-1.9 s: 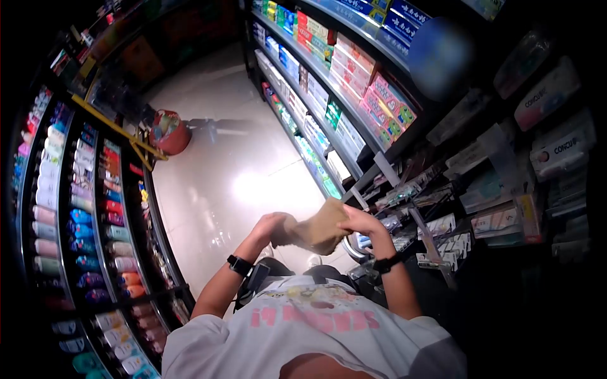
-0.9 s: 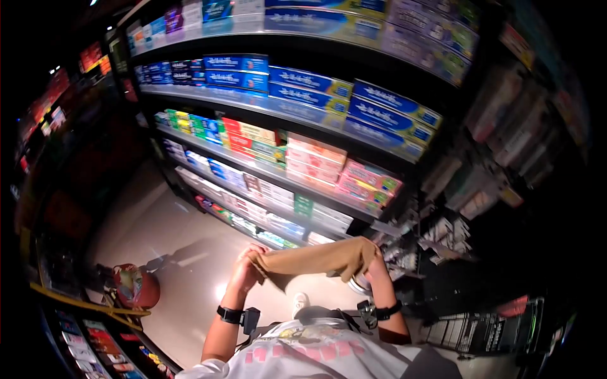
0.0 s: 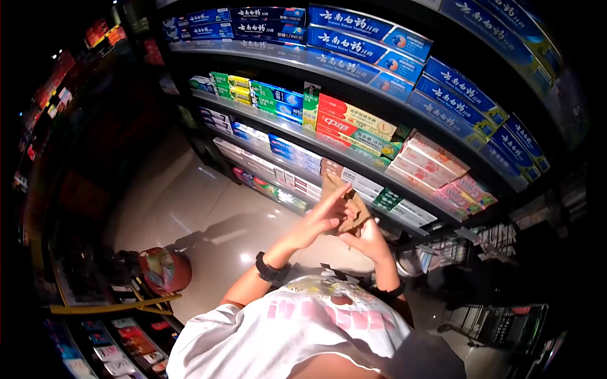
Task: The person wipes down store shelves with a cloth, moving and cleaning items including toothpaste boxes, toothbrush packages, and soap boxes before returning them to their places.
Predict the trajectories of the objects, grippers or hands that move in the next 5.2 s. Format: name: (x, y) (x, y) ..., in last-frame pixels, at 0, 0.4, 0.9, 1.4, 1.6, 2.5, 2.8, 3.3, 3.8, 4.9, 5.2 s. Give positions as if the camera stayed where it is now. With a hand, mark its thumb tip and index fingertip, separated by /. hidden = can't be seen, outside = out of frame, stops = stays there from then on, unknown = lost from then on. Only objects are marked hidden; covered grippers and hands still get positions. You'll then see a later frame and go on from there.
tan cleaning cloth: (347, 204) (325, 228) (341, 228) (412, 257) (450, 273) (493, 258) (497, 253) (510, 251) (507, 234) (499, 225) (502, 231)
left hand: (339, 222)/(350, 188) (296, 208)/(322, 202) (329, 204)/(329, 209) (403, 240)/(409, 240) (447, 255)/(454, 259) (500, 253)/(496, 250) (501, 243)/(500, 241) (513, 255)/(515, 243) (509, 212)/(508, 207) (503, 241)/(504, 225) (499, 227)/(503, 212)
right hand: (343, 228)/(348, 200) (343, 228)/(347, 212) (356, 236)/(358, 225) (429, 269)/(434, 253) (463, 281)/(461, 271) (491, 262)/(495, 252) (508, 243)/(503, 239) (517, 244)/(514, 232) (525, 231)/(523, 224) (501, 239)/(504, 229) (506, 236)/(507, 226)

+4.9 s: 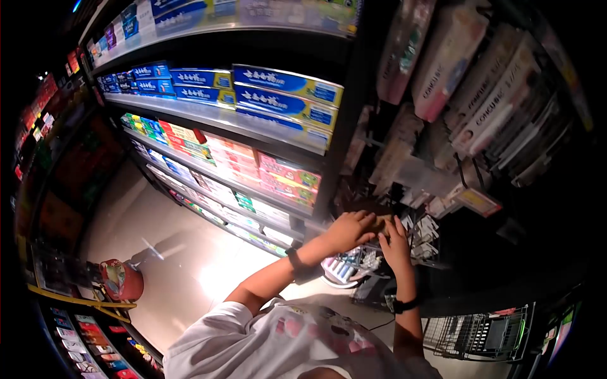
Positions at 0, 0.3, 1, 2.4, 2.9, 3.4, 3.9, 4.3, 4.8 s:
tan cleaning cloth: (372, 214) (360, 219) (360, 219) (360, 219) hidden hidden hidden hidden hidden
blue and yellow toothpaste box: (201, 77) (201, 77) (195, 77) (166, 140) (157, 144) (155, 134) (161, 133) (162, 132) (162, 122)
blue and yellow toothpaste box: (203, 95) (203, 95) (203, 95) (203, 95) (202, 92) (168, 116) (175, 119) (173, 120) (175, 110)
left hand: (373, 234)/(374, 212) (294, 207)/(300, 185) (230, 85)/(226, 66) (158, 122)/(161, 119) (153, 136)/(160, 130) (148, 131)/(163, 121) (153, 122)/(167, 111) (153, 119)/(167, 108) (159, 110)/(165, 103)
right hand: (381, 232)/(388, 218) (331, 221)/(333, 207) (266, 90)/(299, 65) (191, 110)/(193, 86) (195, 97)/(198, 75) (159, 123)/(162, 101) (193, 86)/(219, 77) (207, 87)/(217, 61) (203, 83)/(223, 66)

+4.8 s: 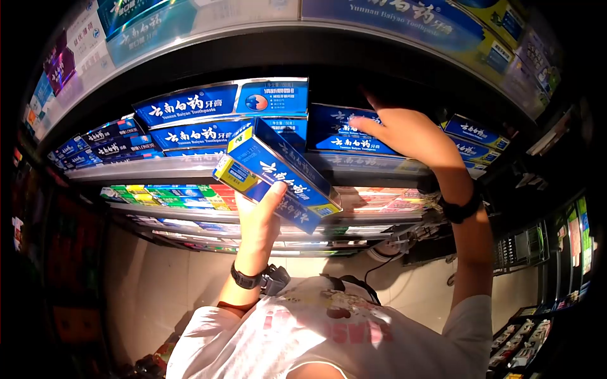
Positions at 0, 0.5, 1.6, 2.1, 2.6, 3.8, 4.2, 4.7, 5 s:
blue and yellow toothpaste box: (266, 194) (270, 200) (267, 214) (310, 203) (277, 217) (302, 226) (296, 229) (281, 217) (317, 173)
blue and yellow toothpaste box: (287, 167) (283, 183) (275, 206) (339, 193) (381, 150) (388, 138) (378, 137) (375, 130) (373, 140)
left hand: (280, 181)/(265, 160) (286, 189)/(273, 164) (289, 207)/(278, 181) (335, 184)/(332, 164) (283, 204)/(271, 178) (318, 225)/(304, 196) (312, 231)/(297, 204) (300, 218)/(279, 184) (332, 189)/(314, 157)
right hand: (359, 120)/(362, 88) (337, 83)/(343, 70) (327, 69)/(331, 57) (360, 211)/(361, 159) (407, 137)/(393, 105) (400, 127)/(388, 94) (406, 127)/(391, 96) (411, 120)/(399, 90) (408, 126)/(394, 98)

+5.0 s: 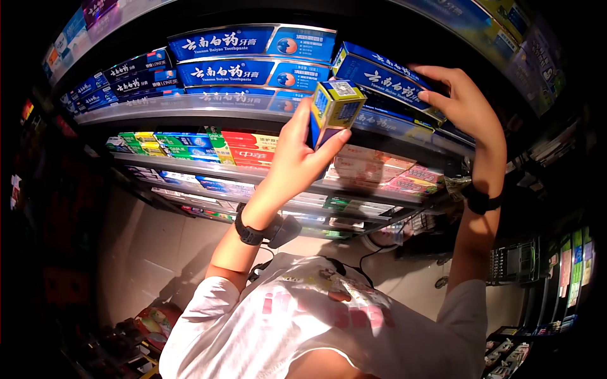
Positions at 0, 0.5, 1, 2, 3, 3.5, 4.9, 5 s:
blue and yellow toothpaste box: (334, 116) (338, 110) (350, 113) (349, 117) (309, 103) (314, 105) (326, 141) (327, 136)
blue and yellow toothpaste box: (389, 83) (391, 82) (390, 83) (381, 77) (383, 74) (404, 76) (386, 82) (387, 81)
left hand: (346, 132)/(332, 102) (345, 128)/(331, 77) (351, 129)/(343, 102) (351, 132)/(341, 102) (300, 117)/(328, 69) (299, 119)/(304, 92) (321, 152)/(318, 127) (322, 147)/(317, 123)
right hand: (420, 91)/(410, 67) (418, 92)/(407, 66) (419, 89)/(409, 68) (400, 83)/(392, 68) (407, 84)/(397, 57) (426, 84)/(417, 60) (394, 82)/(392, 59) (391, 79)/(391, 58)

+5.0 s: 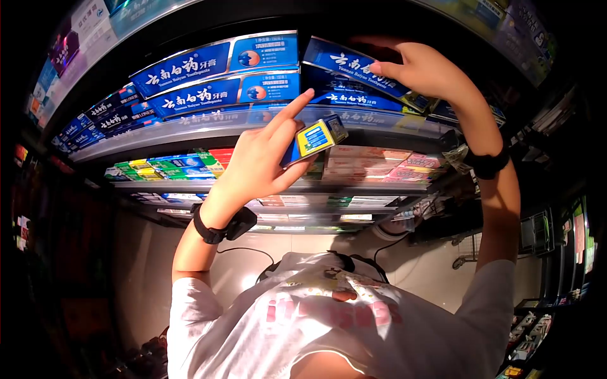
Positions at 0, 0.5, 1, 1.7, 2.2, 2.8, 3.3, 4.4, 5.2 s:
blue and yellow toothpaste box: (311, 141) (322, 127) (362, 123) (372, 85) (366, 92) (353, 90) stops
blue and yellow toothpaste box: (365, 72) (353, 84) (364, 84) hidden hidden hidden hidden hidden hidden
blue and yellow toothpaste box: hidden hidden (476, 107) hidden hidden (465, 106) (464, 109) hidden hidden
left hand: (305, 155)/(295, 132) (313, 147)/(307, 113) (358, 157)/(354, 110) (316, 95)/(332, 60) (316, 99)/(332, 73) (381, 107)/(377, 67) (426, 117)/(410, 64) (466, 121)/(445, 89) (453, 120)/(454, 78)
right hand: (369, 70)/(366, 47) (371, 84)/(353, 59) (389, 131)/(377, 99) (430, 103)/(425, 77) (425, 106)/(419, 81) (453, 113)/(460, 101) (457, 73)/(456, 65) (457, 83)/(444, 72) (433, 50)/(432, 43)

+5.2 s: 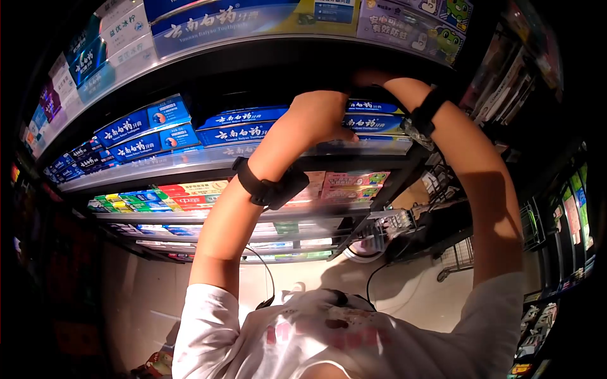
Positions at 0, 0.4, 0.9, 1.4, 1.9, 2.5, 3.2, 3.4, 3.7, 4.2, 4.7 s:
left hand: (351, 132)/(349, 89) (351, 136)/(345, 102) (348, 136)/(343, 101) (349, 136)/(348, 92) (371, 122)/(339, 102) (366, 121)/(337, 97) (310, 218)/(314, 203) (317, 228)/(316, 208) (338, 199)/(328, 171) (335, 202)/(334, 176) (337, 204)/(318, 185)
right hand: (334, 67)/(340, 60) (340, 70)/(347, 60) (341, 76)/(350, 62) (344, 70)/(352, 52) (354, 78)/(358, 69) (368, 92)/(378, 114) (372, 209)/(368, 201) (369, 206)/(368, 192) (365, 186)/(372, 166) (366, 189)/(375, 168) (364, 188)/(374, 173)

